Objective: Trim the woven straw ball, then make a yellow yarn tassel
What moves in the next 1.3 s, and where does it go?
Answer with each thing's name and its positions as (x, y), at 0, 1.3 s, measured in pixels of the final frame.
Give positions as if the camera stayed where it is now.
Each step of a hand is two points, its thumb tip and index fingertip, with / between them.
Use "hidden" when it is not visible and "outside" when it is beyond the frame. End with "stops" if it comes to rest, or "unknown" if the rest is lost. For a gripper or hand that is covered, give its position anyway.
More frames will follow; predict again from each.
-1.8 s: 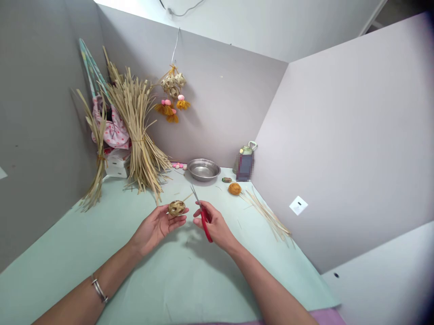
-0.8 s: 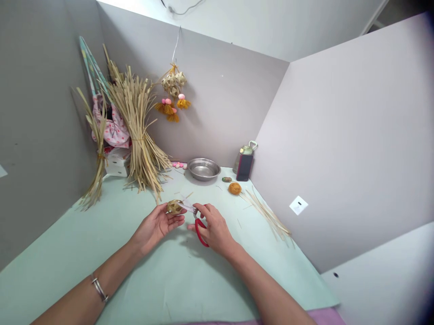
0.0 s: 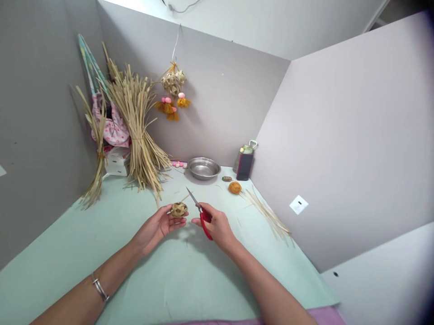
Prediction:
left hand: (174, 206)/(183, 208) (187, 224)/(187, 208)

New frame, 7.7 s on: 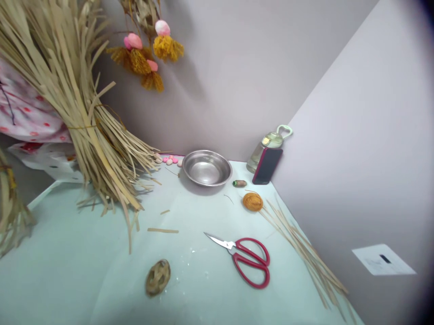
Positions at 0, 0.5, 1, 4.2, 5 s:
woven straw ball: (158, 277) (158, 277) (158, 267) (221, 262) (225, 220)
yellow yarn ball: (252, 201) (252, 201) (252, 201) (251, 200) (229, 234)

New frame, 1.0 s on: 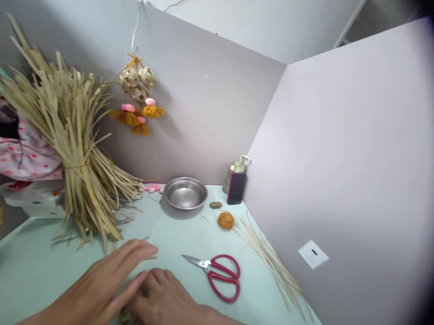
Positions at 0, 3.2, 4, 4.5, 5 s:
woven straw ball: (132, 311) (188, 268) (199, 238) (197, 234) (197, 234)
yellow yarn ball: (226, 220) (225, 220) (206, 256) (177, 274) (169, 291)
left hand: (134, 275)/(147, 251) (162, 310)/(171, 294) (194, 245)/(200, 229) (173, 314)/(180, 277) outside/(167, 296)
right hand: outside/(121, 304) (227, 239)/(229, 220) (203, 282)/(200, 261) outside/(176, 278) (210, 268)/(203, 262)

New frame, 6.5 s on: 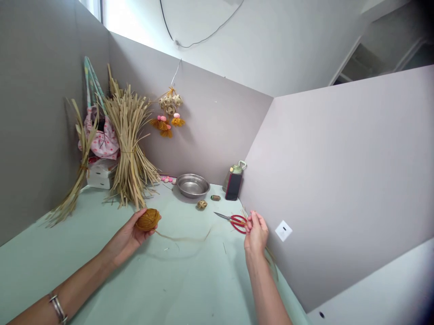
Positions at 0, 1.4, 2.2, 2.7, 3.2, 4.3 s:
yellow yarn ball: (147, 220) (165, 240) (150, 226) (163, 232) (142, 218) (126, 215)
left hand: (149, 213)/(156, 212) (168, 234)/(176, 228) (154, 215)/(158, 220) (165, 225)/(170, 226) (145, 211)/(147, 211) (133, 206)/(134, 204)
right hand: (250, 210)/(250, 213) (187, 235)/(188, 218) (240, 209)/(236, 213) (167, 253)/(166, 242) (240, 209)/(236, 211) (234, 183)/(235, 189)

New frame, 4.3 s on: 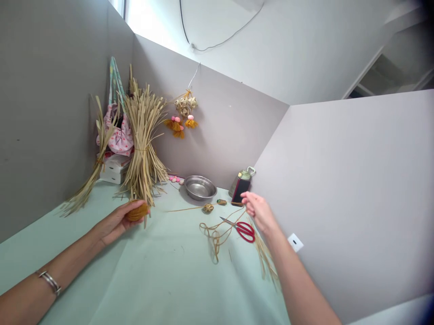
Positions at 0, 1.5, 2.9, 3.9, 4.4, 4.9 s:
yellow yarn ball: (137, 212) hidden (161, 235) (164, 252) stops
right hand: (246, 190)/(246, 196) (267, 198)/(267, 207) (205, 221)/(201, 232) (213, 216)/(211, 226) (183, 239)/(183, 224) (183, 237)/(182, 241)

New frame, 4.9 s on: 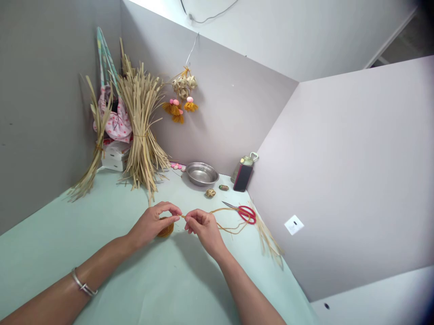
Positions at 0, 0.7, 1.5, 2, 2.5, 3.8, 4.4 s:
left hand: (180, 215)/(181, 217) (181, 217)/(182, 219) (181, 210)/(182, 216) (183, 212)/(193, 215) (182, 216)/(186, 223) (176, 217)/(175, 227) (172, 215)/(170, 225)
right hand: (186, 218)/(185, 222) (183, 216)/(183, 223) (180, 219)/(175, 225) (185, 215)/(181, 214) (232, 192)/(230, 195) (217, 199)/(215, 205) (252, 192)/(250, 197)

